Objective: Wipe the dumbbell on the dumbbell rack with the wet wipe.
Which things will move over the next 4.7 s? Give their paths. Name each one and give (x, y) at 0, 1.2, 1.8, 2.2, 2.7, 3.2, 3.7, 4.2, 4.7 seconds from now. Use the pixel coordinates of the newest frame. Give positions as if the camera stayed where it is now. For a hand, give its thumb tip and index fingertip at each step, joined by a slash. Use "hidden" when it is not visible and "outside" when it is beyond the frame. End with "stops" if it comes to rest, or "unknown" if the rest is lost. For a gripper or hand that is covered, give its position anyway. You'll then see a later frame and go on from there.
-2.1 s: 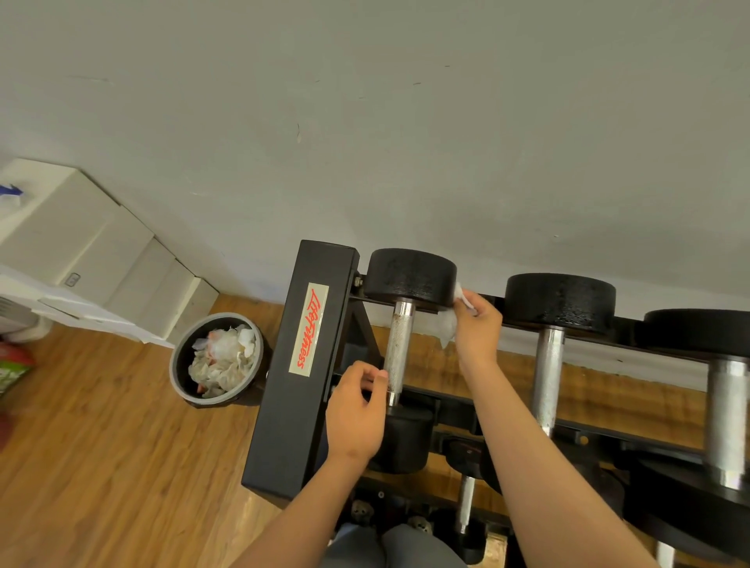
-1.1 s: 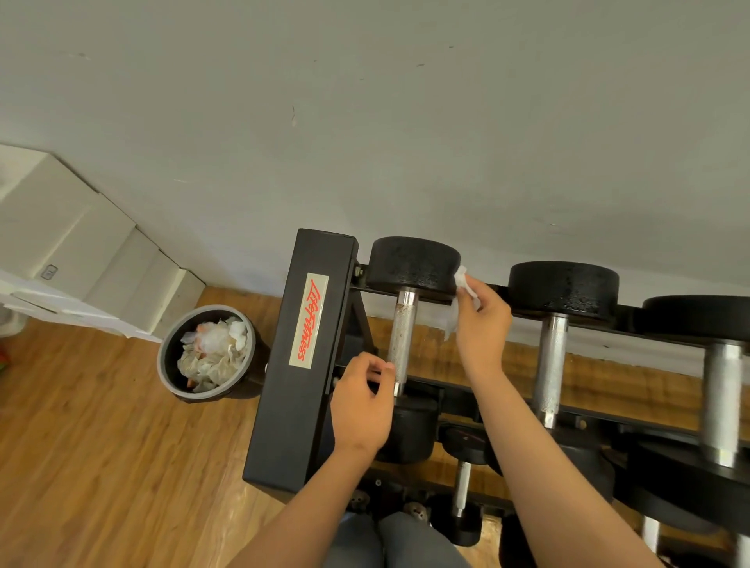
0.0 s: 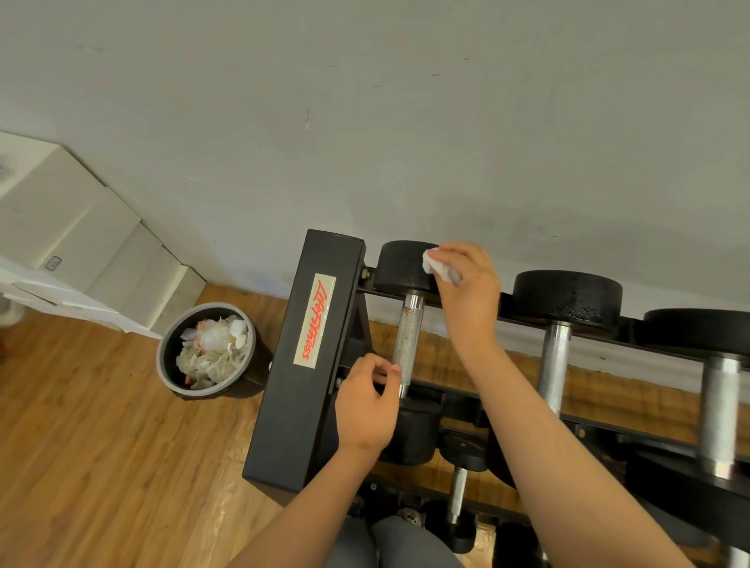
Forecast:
white wet wipe: (439, 267) (415, 280) (411, 285) (422, 271) (405, 311) (397, 293) (389, 283) (405, 269) (397, 250)
left hand: (394, 365)/(394, 371) (395, 364)/(395, 372) (396, 363)/(396, 371) (398, 368)/(398, 370) (396, 310)/(401, 300) (412, 299)/(400, 288) (390, 269)/(386, 260) (414, 269)/(408, 250) (406, 244)/(398, 242)
right hand: (433, 274)/(429, 255) (413, 287)/(402, 270) (408, 288)/(396, 274) (410, 271)/(406, 260) (392, 312)/(392, 299) (386, 314)/(399, 280) (410, 338)/(420, 314) (391, 370)/(387, 361) (391, 373)/(389, 365)

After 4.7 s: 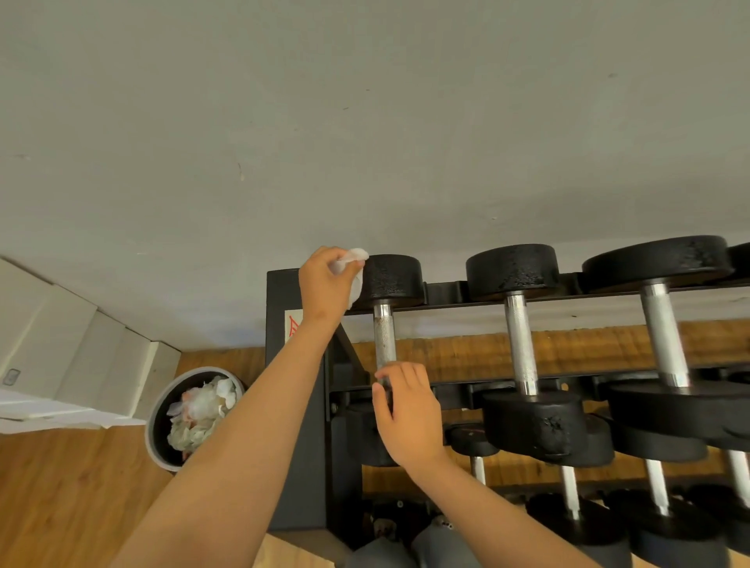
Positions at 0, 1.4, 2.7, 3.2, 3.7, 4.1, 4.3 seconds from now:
white wet wipe: (353, 268) (375, 274) (332, 292) (337, 278) (336, 290) (339, 306) (339, 302)
left hand: (359, 261)/(351, 262) (379, 267)/(384, 261) (334, 279)/(336, 267) (335, 271)/(341, 259) (339, 284)/(341, 268) (340, 296)/(339, 281) (337, 290)/(337, 275)

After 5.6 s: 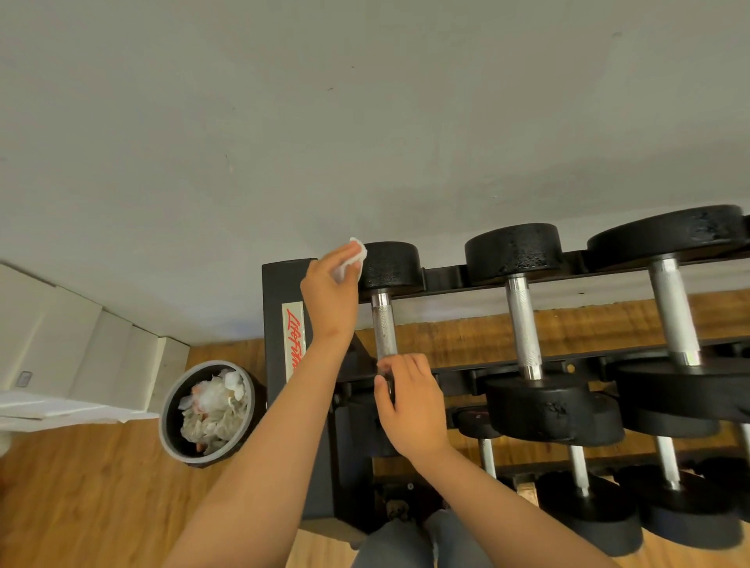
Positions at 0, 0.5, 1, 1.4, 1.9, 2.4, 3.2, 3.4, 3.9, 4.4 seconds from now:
white wet wipe: (353, 258) (353, 333) (369, 322) (368, 319) (372, 325) (370, 328) (369, 325) (372, 341) (376, 341) (381, 345)
left hand: (359, 263)/(359, 246) (350, 323)/(349, 311) (370, 310)/(369, 304) (369, 301)/(367, 296) (372, 306)/(370, 303) (371, 317)/(373, 312) (372, 308)/(376, 302) (375, 330)/(383, 325) (371, 327)/(378, 322) (370, 331)/(374, 328)
right hand: (379, 373)/(377, 366) (393, 370)/(392, 366) stops

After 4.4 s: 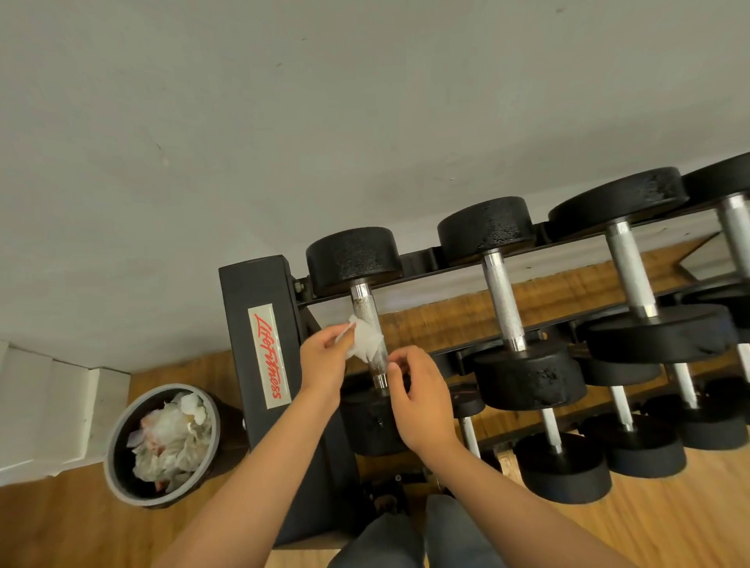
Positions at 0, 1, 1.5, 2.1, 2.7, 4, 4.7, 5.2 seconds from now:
white wet wipe: (364, 338) (366, 367) (369, 376) (368, 361) (371, 357) (365, 304) (366, 314) (369, 321)
left hand: (351, 326)/(354, 322) (361, 347)/(362, 347) (366, 361)/(368, 363) (361, 343)/(358, 344) (362, 343)/(360, 344) (353, 286)/(352, 290) (360, 306)/(357, 313) (362, 313)/(361, 320)

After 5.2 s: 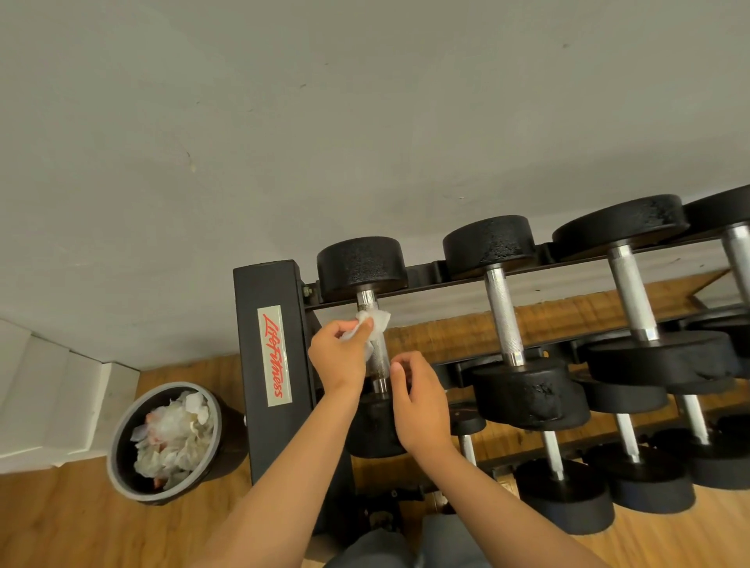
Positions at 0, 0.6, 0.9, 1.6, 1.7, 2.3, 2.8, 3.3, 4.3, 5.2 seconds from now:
white wet wipe: (371, 327) (370, 363) (372, 371) (374, 372) (370, 368) (388, 340) (388, 361) (385, 380) (387, 378) (379, 335)
left hand: (366, 319)/(364, 326) (370, 354)/(367, 358) (374, 367)/(369, 370) (370, 368)/(366, 371) (365, 362)/(361, 365) (383, 335)/(387, 328) (343, 359)/(356, 359) (333, 357)/(350, 365) (360, 363)/(365, 372) (356, 366)/(363, 371)
right hand: (392, 364)/(388, 364) (393, 365)/(389, 365) (395, 364)/(390, 365) (390, 368)/(396, 356) (394, 369)/(405, 350) (389, 337)/(380, 337) (385, 351)/(394, 370) (373, 379)/(392, 392) (386, 372)/(389, 374) (385, 324)/(385, 327)

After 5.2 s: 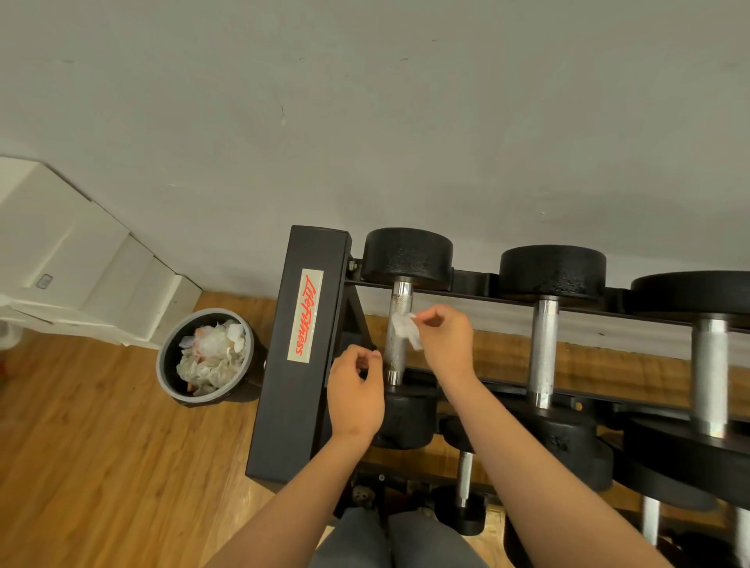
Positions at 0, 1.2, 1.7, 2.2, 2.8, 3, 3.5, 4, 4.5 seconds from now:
white wet wipe: (405, 329) (405, 311) (400, 319) (398, 362) (414, 400) (409, 409) (411, 406) (404, 439) (406, 433)
left hand: (374, 351)/(379, 358) (374, 352)/(378, 359) (375, 353)/(380, 359) (374, 353)/(378, 360) (372, 367)/(380, 372) (371, 369)/(379, 376) stops
right hand: (415, 320)/(413, 323) (413, 301)/(411, 301) (408, 309)/(408, 312) (400, 343)/(403, 350) (410, 383)/(410, 384) (408, 417)/(410, 391) (407, 412)/(410, 398) (400, 446)/(404, 437) (404, 432)/(410, 428)

